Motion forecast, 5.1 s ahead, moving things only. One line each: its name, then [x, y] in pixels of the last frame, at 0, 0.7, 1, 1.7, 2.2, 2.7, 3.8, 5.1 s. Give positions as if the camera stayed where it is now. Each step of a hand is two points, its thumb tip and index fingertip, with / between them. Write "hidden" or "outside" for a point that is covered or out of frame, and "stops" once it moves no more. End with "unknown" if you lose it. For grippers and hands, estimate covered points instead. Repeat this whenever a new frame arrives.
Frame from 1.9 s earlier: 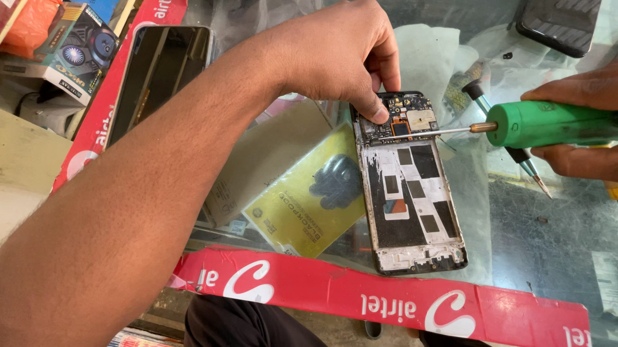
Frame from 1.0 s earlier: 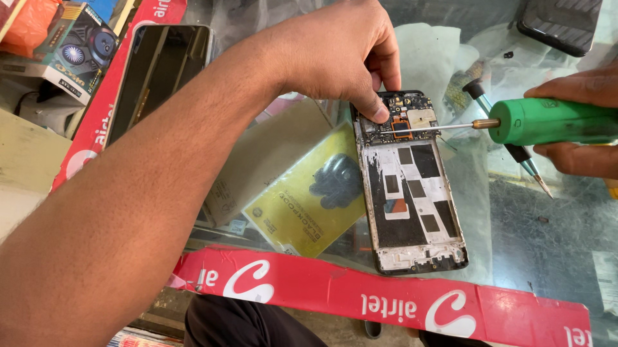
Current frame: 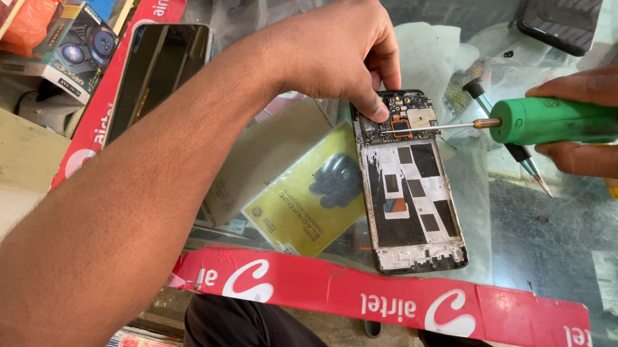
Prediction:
left hand: [372, 119]/[389, 93] [373, 120]/[389, 93] [374, 119]/[390, 93] [375, 120]/[389, 93] [379, 110]/[390, 89] [365, 113]/[389, 95] [361, 117]/[385, 94] [353, 116]/[376, 88]
right hand: [545, 141]/[534, 94] [548, 143]/[535, 94] [548, 138]/[537, 93] [546, 144]/[532, 96] [548, 139]/[537, 89] [545, 147]/[530, 93] [550, 144]/[527, 96] [526, 137]/[512, 85]

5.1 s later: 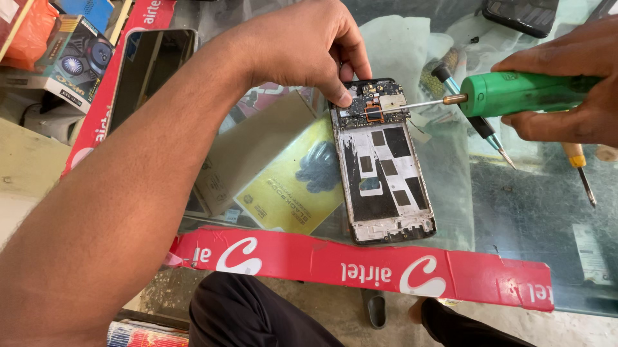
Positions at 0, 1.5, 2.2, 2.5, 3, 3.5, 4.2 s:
right hand: [507, 120]/[491, 70] [516, 122]/[495, 73] [515, 125]/[491, 74] [509, 124]/[490, 75] [507, 123]/[488, 79] [521, 123]/[493, 74] [517, 118]/[489, 80]

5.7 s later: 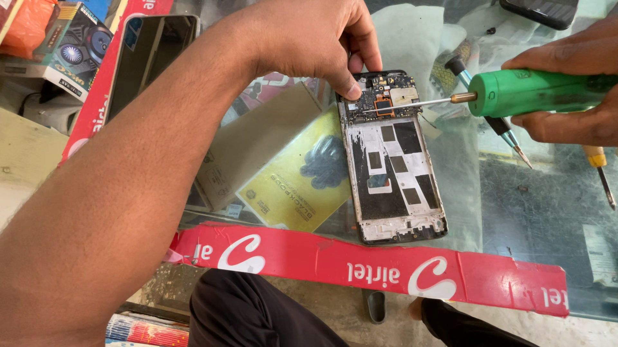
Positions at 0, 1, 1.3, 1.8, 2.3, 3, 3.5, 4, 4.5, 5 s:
green-handled soldering iron: [512, 93] [519, 87] [523, 84] [530, 66] [526, 70] [531, 58] [532, 54] [529, 55] [528, 59] [530, 75]
left hand: [349, 101]/[371, 73] [347, 101]/[370, 74] [350, 98]/[372, 71] [327, 75]/[338, 65] [327, 112]/[359, 112] [322, 107]/[346, 115] [328, 104]/[350, 111] [323, 107]/[347, 114] [324, 104]/[337, 113] [330, 107]/[346, 107]
right hand: [521, 121]/[498, 70] [532, 116]/[513, 66] [528, 112]/[520, 58] [539, 99]/[531, 35] [528, 106]/[522, 40] [533, 93]/[527, 30] [528, 93]/[528, 28] [525, 95]/[524, 32] [528, 92]/[528, 31] [537, 106]/[522, 57]

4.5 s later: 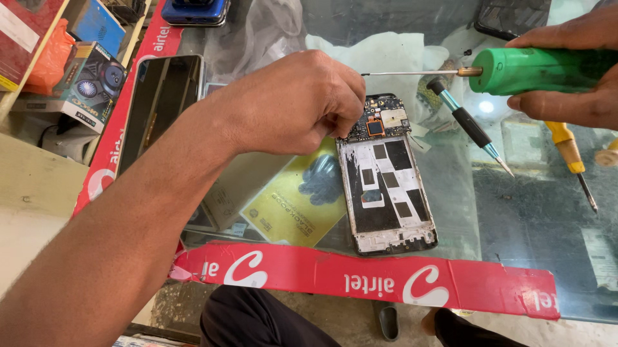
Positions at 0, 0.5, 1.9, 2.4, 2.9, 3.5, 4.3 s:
green-handled soldering iron: [514, 71] [518, 86] [504, 108] stops
left hand: [320, 124]/[333, 132] [326, 127]/[341, 126] [336, 131]/[369, 114] stops
right hand: [517, 102]/[510, 46] [528, 115]/[508, 70] [519, 133]/[486, 99] [520, 131]/[491, 93] [518, 129]/[487, 94] [516, 126]/[488, 90] [519, 126]/[488, 104]

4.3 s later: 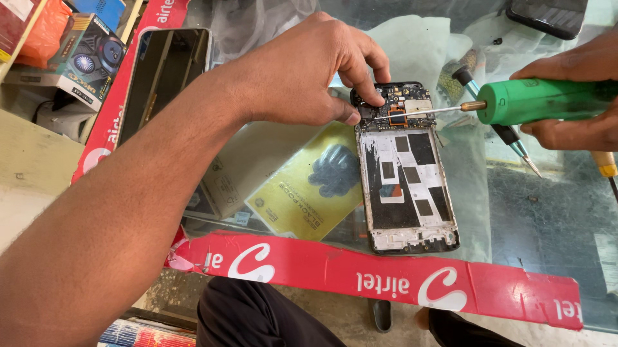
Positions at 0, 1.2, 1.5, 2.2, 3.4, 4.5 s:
right hand: [535, 125]/[505, 101] [530, 124]/[503, 86] [529, 116]/[502, 86] [528, 123]/[503, 89] [534, 120]/[508, 80] [538, 118]/[513, 78]

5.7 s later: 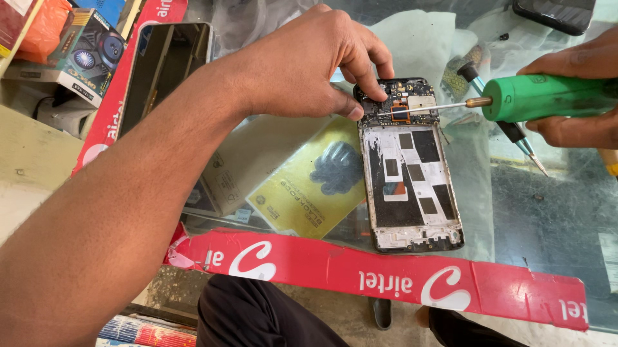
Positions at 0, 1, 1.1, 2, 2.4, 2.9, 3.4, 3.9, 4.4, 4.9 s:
right hand: [540, 120]/[515, 80] [536, 119]/[513, 78] [537, 119]/[513, 80] [525, 111]/[500, 90] [522, 104]/[497, 115] [524, 123]/[498, 80] [532, 122]/[506, 78] [528, 118]/[505, 73] [529, 119]/[506, 75] [530, 123]/[504, 79]

